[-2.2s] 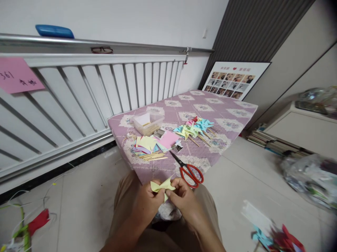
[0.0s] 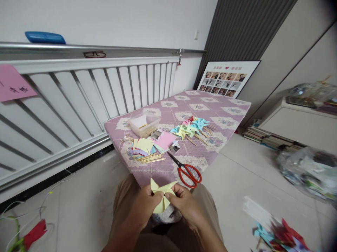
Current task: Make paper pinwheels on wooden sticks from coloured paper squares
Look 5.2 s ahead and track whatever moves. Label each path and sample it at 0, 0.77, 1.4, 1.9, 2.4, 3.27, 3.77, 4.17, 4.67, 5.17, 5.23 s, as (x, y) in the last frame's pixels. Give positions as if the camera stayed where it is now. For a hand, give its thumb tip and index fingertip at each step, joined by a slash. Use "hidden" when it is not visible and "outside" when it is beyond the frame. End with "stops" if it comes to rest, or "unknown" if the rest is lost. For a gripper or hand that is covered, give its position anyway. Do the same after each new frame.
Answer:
yellow paper pinwheel: (163, 193) (146, 186) (136, 181) (133, 180) (142, 183) (149, 201) (147, 204) (147, 207) (142, 182) (147, 188) (147, 189)
thin wooden stick: hidden hidden hidden (147, 165) (159, 192) (163, 209) (158, 211) (160, 211) (163, 195) (182, 195) (183, 191)
right hand: (164, 193)/(164, 193) (161, 177)/(160, 180) (155, 159)/(153, 161) (155, 164)/(153, 165) (154, 184)/(154, 184) (159, 201)/(162, 212) (153, 208)/(161, 214) (154, 206)/(161, 214) (169, 199)/(168, 207) (178, 194)/(178, 196) (182, 190)/(182, 194)

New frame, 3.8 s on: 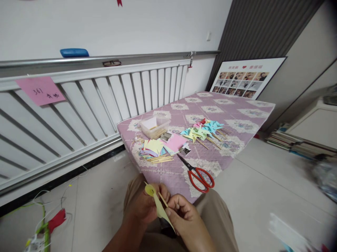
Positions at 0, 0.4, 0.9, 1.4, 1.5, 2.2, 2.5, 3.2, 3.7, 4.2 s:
yellow paper pinwheel: (157, 201) (158, 203) (153, 180) (157, 186) (158, 187) (165, 197) (165, 202) (163, 205) stops
thin wooden stick: (168, 209) (170, 209) (173, 195) (192, 195) (194, 192) (184, 218) (175, 207) (170, 207) (167, 206) (167, 205)
left hand: (158, 198)/(156, 201) (161, 202)/(157, 203) (154, 181)/(153, 179) unknown
right hand: (163, 205)/(171, 213) (164, 203)/(171, 212) (179, 199)/(178, 206) (188, 194)/(188, 197) (192, 191)/(193, 195) (177, 196)/(177, 209) (173, 200)/(175, 214) (169, 204)/(171, 216) (166, 206)/(169, 218) (169, 205)/(170, 218)

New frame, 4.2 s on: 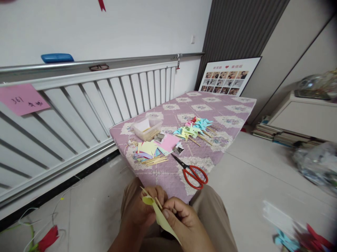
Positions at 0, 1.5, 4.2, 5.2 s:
yellow paper pinwheel: (156, 209) (158, 207) hidden (206, 127)
thin wooden stick: (161, 206) (162, 207) hidden (213, 135)
left hand: (158, 205)/(154, 206) (158, 206)/(153, 206) (166, 165)/(168, 161) unknown

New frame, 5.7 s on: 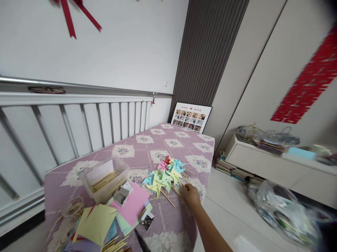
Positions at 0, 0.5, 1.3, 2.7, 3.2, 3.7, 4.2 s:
yellow paper square with diagonal cuts: (98, 223) (98, 223) (98, 223) (98, 211) (98, 209) (90, 203) outside
right hand: (182, 184)/(184, 183) outside/(146, 242) outside outside outside outside outside

